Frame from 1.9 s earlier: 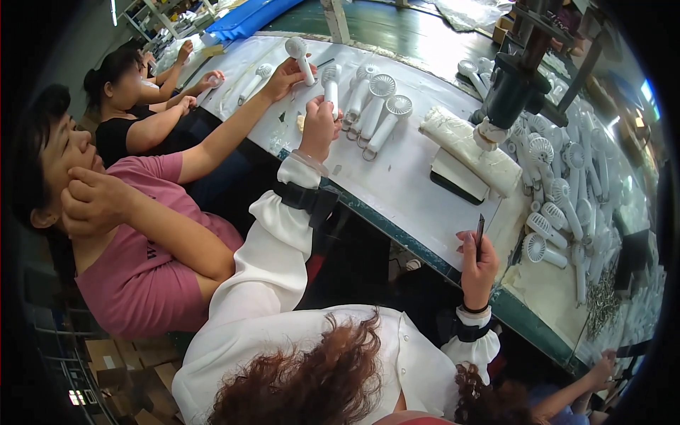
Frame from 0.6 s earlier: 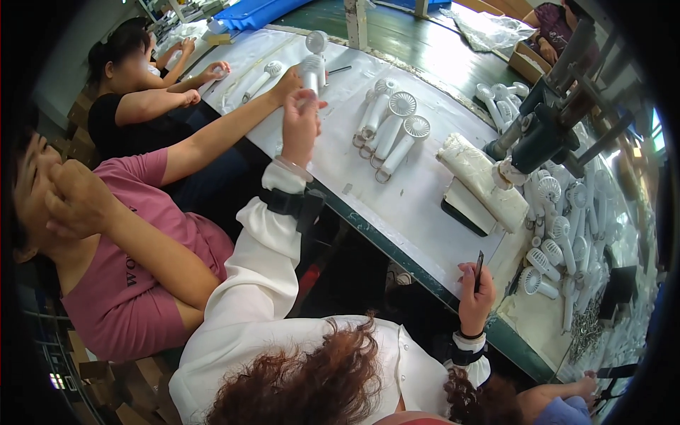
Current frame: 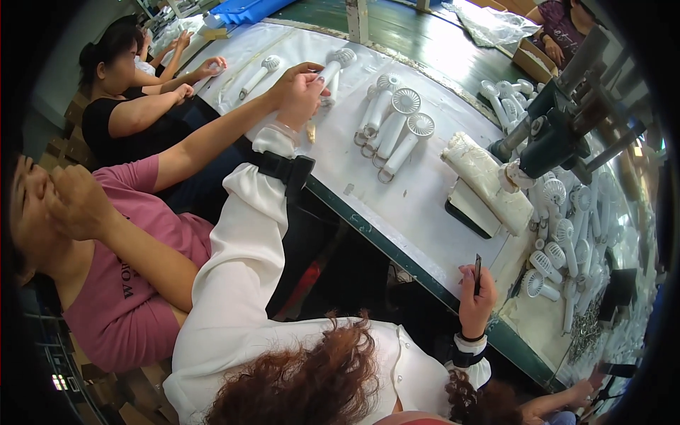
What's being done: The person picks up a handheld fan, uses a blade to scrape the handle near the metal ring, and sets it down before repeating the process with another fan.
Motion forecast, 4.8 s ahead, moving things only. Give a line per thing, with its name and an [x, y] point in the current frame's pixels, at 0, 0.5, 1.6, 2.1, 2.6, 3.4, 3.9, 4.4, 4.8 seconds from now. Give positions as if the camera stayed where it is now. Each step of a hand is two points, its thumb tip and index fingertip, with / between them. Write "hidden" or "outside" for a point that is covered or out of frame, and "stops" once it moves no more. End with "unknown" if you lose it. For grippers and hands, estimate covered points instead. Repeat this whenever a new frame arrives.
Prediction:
white handheld fan: [330, 70] [285, 67] [289, 72] stops
white handheld fan: [336, 81] [336, 81] [397, 197] [410, 250] [417, 270] [422, 284] [420, 283] [407, 299] [398, 291]
slim metal utility knife: [477, 275] [474, 275] [485, 246] [472, 279] [470, 276] [466, 275] [466, 270] [457, 248] [447, 247]
left hand: [321, 80]/[323, 79] [280, 62]/[271, 62] [412, 198]/[416, 208] [421, 243]/[423, 251] [420, 280]/[413, 285] [415, 286]/[422, 270] [416, 286]/[419, 268] [416, 287]/[414, 282] [409, 279]/[404, 277]
right hand: [469, 272]/[465, 272] [469, 271]/[465, 271] [468, 245]/[467, 238] [451, 278]/[450, 262] [464, 267]/[450, 264] [456, 269]/[444, 268] [458, 264]/[444, 260] [444, 251]/[432, 248] [447, 258]/[442, 248]

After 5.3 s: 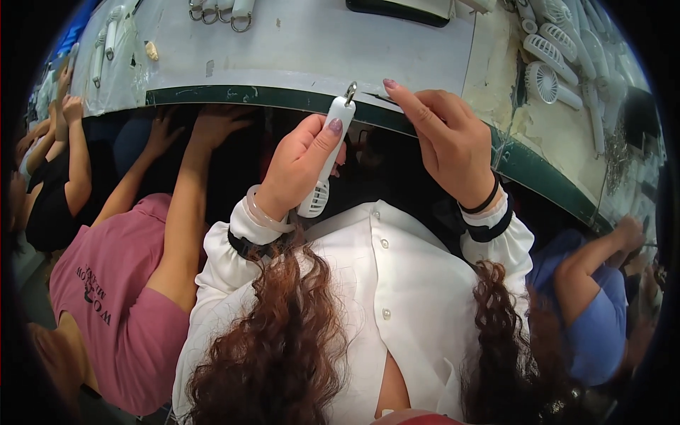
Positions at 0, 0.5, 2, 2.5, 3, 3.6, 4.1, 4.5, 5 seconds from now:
slim metal utility knife: [391, 101] [362, 94] [389, 113] [390, 113] [389, 113] [390, 119] [391, 122] [389, 118] [394, 98]
right hand: [424, 117]/[393, 87] [392, 109]/[359, 80] [416, 131]/[385, 105] [417, 132]/[383, 105] [418, 132]/[381, 107] [423, 138]/[380, 109] [421, 144]/[382, 111] [421, 139]/[382, 107] [402, 111]/[387, 80]

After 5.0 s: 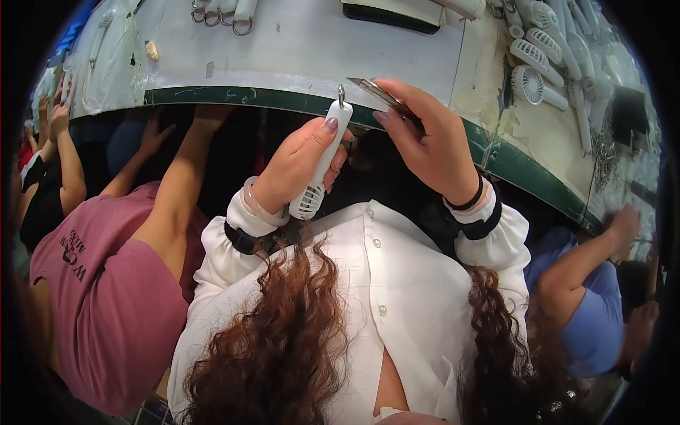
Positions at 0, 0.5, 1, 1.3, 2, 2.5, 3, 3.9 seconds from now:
white handheld fan: [324, 158] [322, 158] [324, 158] [324, 160] [320, 151] [289, 71] [327, 24] [328, 14]
slim metal utility knife: [387, 100] [381, 112] [380, 113] [399, 80] [391, 47] [354, 18] [459, 58] [463, 66]
left hand: [329, 120]/[347, 142] [329, 119]/[346, 140] [330, 121]/[346, 141] [331, 122]/[348, 144] [299, 103]/[355, 110] [327, 85]/[326, 59] [359, 45]/[330, 42] [346, 54]/[320, 41]
right hand: [394, 113]/[380, 83] [394, 121]/[379, 103] [396, 124]/[377, 106] [415, 102]/[402, 84] [362, 78]/[347, 60] [342, 42]/[332, 35] [441, 69]/[425, 55] [445, 75]/[431, 63]

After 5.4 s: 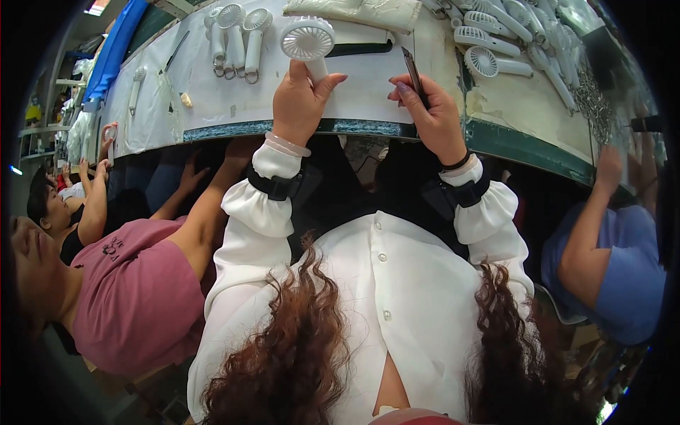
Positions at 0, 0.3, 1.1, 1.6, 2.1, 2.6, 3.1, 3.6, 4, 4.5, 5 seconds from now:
white handheld fan: [314, 60] [311, 56] [304, 52] [305, 58] [305, 53] [309, 56] [287, 48] [288, 51] [281, 50] [280, 53] [288, 56]
slim metal utility knife: [415, 79] [414, 78] [414, 80] [415, 81] [409, 73] [404, 66] [366, 62] [357, 59] [352, 54] [353, 74] [351, 68]
left hand: [346, 77]/[313, 65] [339, 74]/[313, 69] [326, 64]/[308, 61] [326, 72]/[312, 71] [325, 71]/[310, 68] [325, 77]/[313, 71] [288, 53]/[315, 58] [282, 56]/[316, 52] [276, 56]/[311, 51] [278, 57]/[308, 53] [275, 53]/[312, 58]

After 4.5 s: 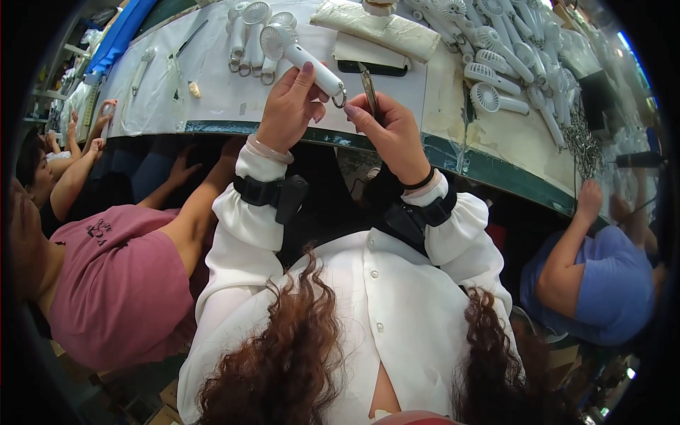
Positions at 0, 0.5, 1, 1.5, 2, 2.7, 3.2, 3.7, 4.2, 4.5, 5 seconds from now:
white handheld fan: [303, 61] [312, 65] [308, 60] [333, 72] [335, 70] [337, 62] [337, 72] [321, 54] [336, 61] [331, 63] [350, 67]
slim metal utility knife: [371, 93] [370, 88] [361, 77] [405, 84] [416, 90] [413, 90] [411, 90] [409, 90] [401, 90] [396, 86] [412, 100]
left hand: [302, 64]/[328, 65] [300, 60]/[332, 70] [317, 67]/[327, 75] [346, 95]/[331, 90] [348, 96]/[332, 85] [345, 89]/[335, 75] [341, 99]/[336, 84] [325, 63]/[338, 64] [334, 64]/[356, 72] [334, 65]/[355, 77] [353, 80]/[365, 79]
right hand: [350, 110]/[349, 110] [348, 104]/[347, 102] [351, 94]/[344, 85] [390, 96]/[381, 88] [400, 102]/[390, 94] [397, 103]/[388, 96] unknown

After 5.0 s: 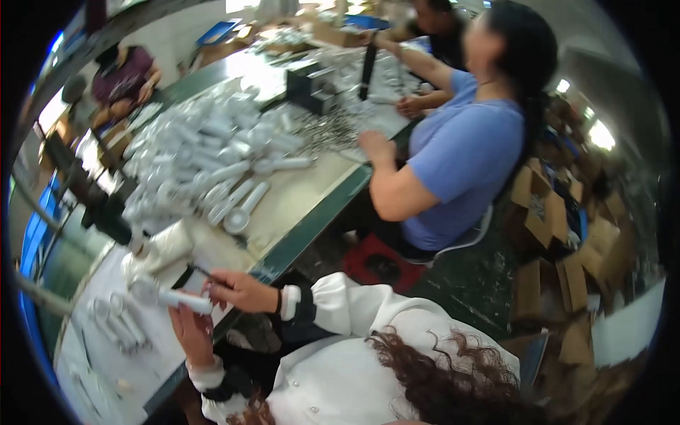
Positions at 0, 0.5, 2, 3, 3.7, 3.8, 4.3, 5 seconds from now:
white handheld fan: [170, 297] [181, 285] [206, 249] [276, 177] [278, 175] [278, 175] [271, 174] [274, 171]
slim metal utility knife: [212, 277] [235, 265] [357, 240] [331, 272] [336, 264] [336, 262] [337, 261] [326, 204]
left hand: [178, 304]/[184, 294] [190, 286]/[192, 274] [221, 248]/[216, 239] [290, 190]/[280, 184] [293, 190]/[279, 186] [293, 191]/[279, 186] [292, 186]/[274, 186] [293, 181]/[287, 174]
right hand: [210, 290]/[206, 290] [233, 276]/[229, 265] [343, 237]/[335, 236] [321, 277]/[311, 271] [324, 265]/[313, 263] [325, 265]/[315, 262] [326, 263]/[316, 260] [321, 193]/[306, 188]

